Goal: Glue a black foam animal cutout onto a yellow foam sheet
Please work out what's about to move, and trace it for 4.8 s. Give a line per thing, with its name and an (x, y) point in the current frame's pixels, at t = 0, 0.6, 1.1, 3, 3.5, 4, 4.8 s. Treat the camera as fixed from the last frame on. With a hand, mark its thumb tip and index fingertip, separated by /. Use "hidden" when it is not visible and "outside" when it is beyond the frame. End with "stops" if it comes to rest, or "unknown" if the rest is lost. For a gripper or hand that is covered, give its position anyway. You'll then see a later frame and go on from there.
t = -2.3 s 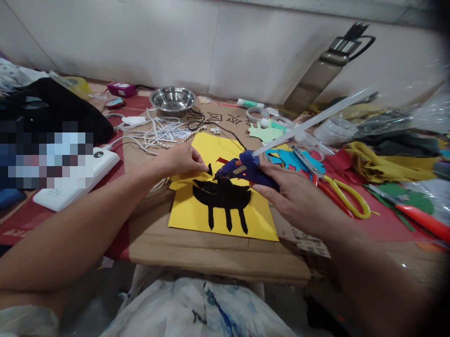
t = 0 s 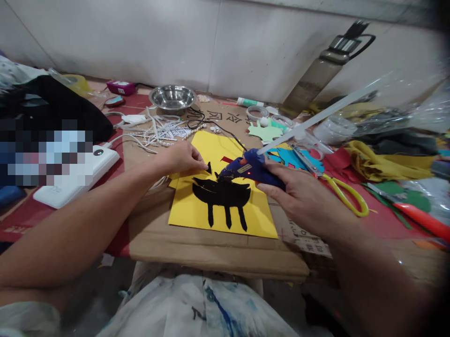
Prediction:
blue hot glue gun: (250, 167) (248, 164) (248, 166) (289, 137) (284, 141) (280, 143) (278, 144)
left hand: (206, 170)/(200, 170) (207, 170)/(201, 171) (206, 170)/(201, 171) (211, 176)/(204, 176) (214, 175)/(205, 175) stops
right hand: (259, 180)/(250, 163) (253, 176)/(247, 160) (253, 180)/(247, 164) (287, 148)/(294, 152) unknown

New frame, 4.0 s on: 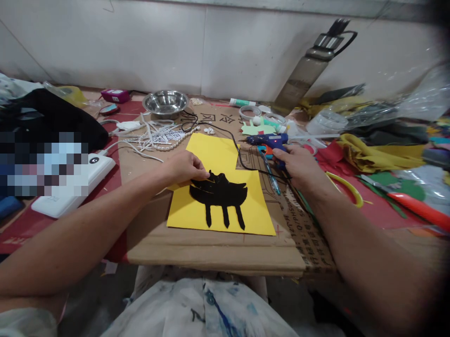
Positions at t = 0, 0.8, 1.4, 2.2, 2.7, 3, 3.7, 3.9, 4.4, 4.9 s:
blue hot glue gun: (272, 141) (271, 143) (270, 143) (269, 143) (269, 144) (264, 148) (270, 153) stops
left hand: (209, 179)/(201, 178) (208, 178)/(203, 178) (209, 179)/(208, 176) (209, 177)/(210, 175) (210, 174)/(207, 171) (212, 171)/(208, 173) (204, 167)/(206, 168) (201, 165)/(206, 168) (201, 166)/(196, 150) (196, 162)/(193, 157)
right hand: (270, 151)/(271, 155) (269, 152)/(270, 154) (266, 151)/(267, 152) (267, 152)/(266, 153) (268, 152)/(267, 156) (268, 155)/(270, 153) (233, 181)/(225, 182) (225, 186)/(216, 179) (239, 176)/(241, 166) (228, 182)/(230, 172)

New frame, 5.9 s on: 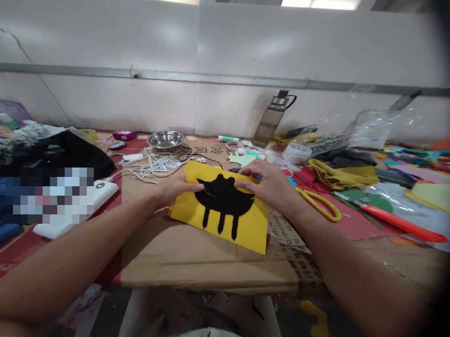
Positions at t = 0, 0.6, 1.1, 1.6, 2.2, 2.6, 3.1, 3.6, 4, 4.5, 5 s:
black foam animal cutout: (224, 198) (226, 190) (220, 178) (216, 178) (214, 174) (216, 178) (216, 176) (217, 174) (218, 179) (217, 171) (215, 174)
yellow foam sheet: (222, 205) (224, 196) (220, 183) (215, 183) (213, 180) (215, 184) (214, 182) (215, 180) (216, 184) (217, 176) (216, 179)
left hand: (206, 189)/(212, 178) (210, 183)/(210, 171) (203, 176)/(207, 167) (203, 176)/(207, 161) (200, 173)/(203, 162) (205, 176)/(208, 164) (203, 174)/(207, 162) (202, 174)/(205, 161) (205, 177)/(210, 165) (198, 172)/(201, 161) (185, 158)/(197, 161)
right hand: (233, 180)/(238, 178) (216, 173)/(226, 176) (241, 147)/(240, 145) (224, 163)/(223, 167) (233, 155)/(231, 157) (228, 165)/(226, 169) (226, 163)/(226, 165) (236, 160)/(237, 163) (228, 164)/(228, 167) (252, 146)/(257, 141) (239, 158)/(241, 149)

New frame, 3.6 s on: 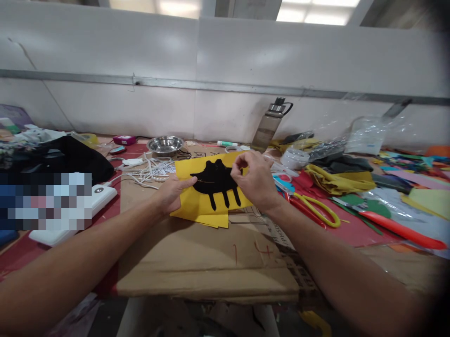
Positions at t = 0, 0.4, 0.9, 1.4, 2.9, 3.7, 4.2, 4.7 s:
black foam animal cutout: (216, 179) (216, 184) (216, 176) (214, 179) (209, 194) (212, 195) (214, 190) (213, 190)
yellow foam sheet: (214, 185) (215, 189) (216, 181) (215, 184) (211, 201) (213, 201) (213, 196) (213, 196)
left hand: (201, 180)/(204, 166) (204, 183)/(209, 170) (197, 177)/(201, 166) (185, 163)/(196, 166) (205, 191)/(206, 192) (205, 192)/(208, 191) stops
right hand: (235, 165)/(236, 168) (226, 169)/(227, 172) (250, 151)/(255, 147) (238, 163)/(240, 155) (216, 185)/(215, 188) (221, 179)/(219, 182) (231, 171)/(232, 172) (221, 184)/(218, 189)

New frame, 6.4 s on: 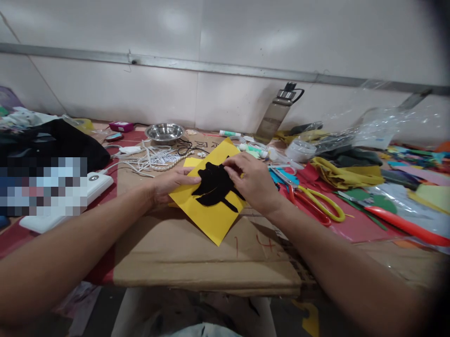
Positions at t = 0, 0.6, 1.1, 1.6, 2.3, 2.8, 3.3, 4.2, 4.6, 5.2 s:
blue hot glue gun: (259, 173) (259, 173) (259, 173) (259, 173) (259, 173) (252, 169) (239, 144) (228, 148) stops
black foam animal cutout: (215, 184) (217, 187) (207, 174) (207, 184) (197, 197) (204, 200) stops
yellow foam sheet: (215, 191) (217, 193) (207, 180) (208, 191) (198, 204) (206, 208) stops
left hand: (204, 182)/(208, 178) (206, 187)/(212, 181) (192, 175)/(198, 169) (189, 180)/(198, 174) (187, 180)/(189, 177) (194, 184)/(194, 179) (192, 185)/(194, 181) (193, 181)/(194, 178) (184, 168)/(186, 171) (153, 133)/(152, 151)
right hand: (227, 168)/(224, 171) (233, 168)/(231, 170) (275, 144)/(271, 183) (234, 161)/(235, 158) (239, 172)/(239, 187) (258, 176)/(259, 169) (246, 154)/(249, 146) (212, 188)/(208, 193) (218, 183)/(215, 185) (220, 186)/(222, 199)

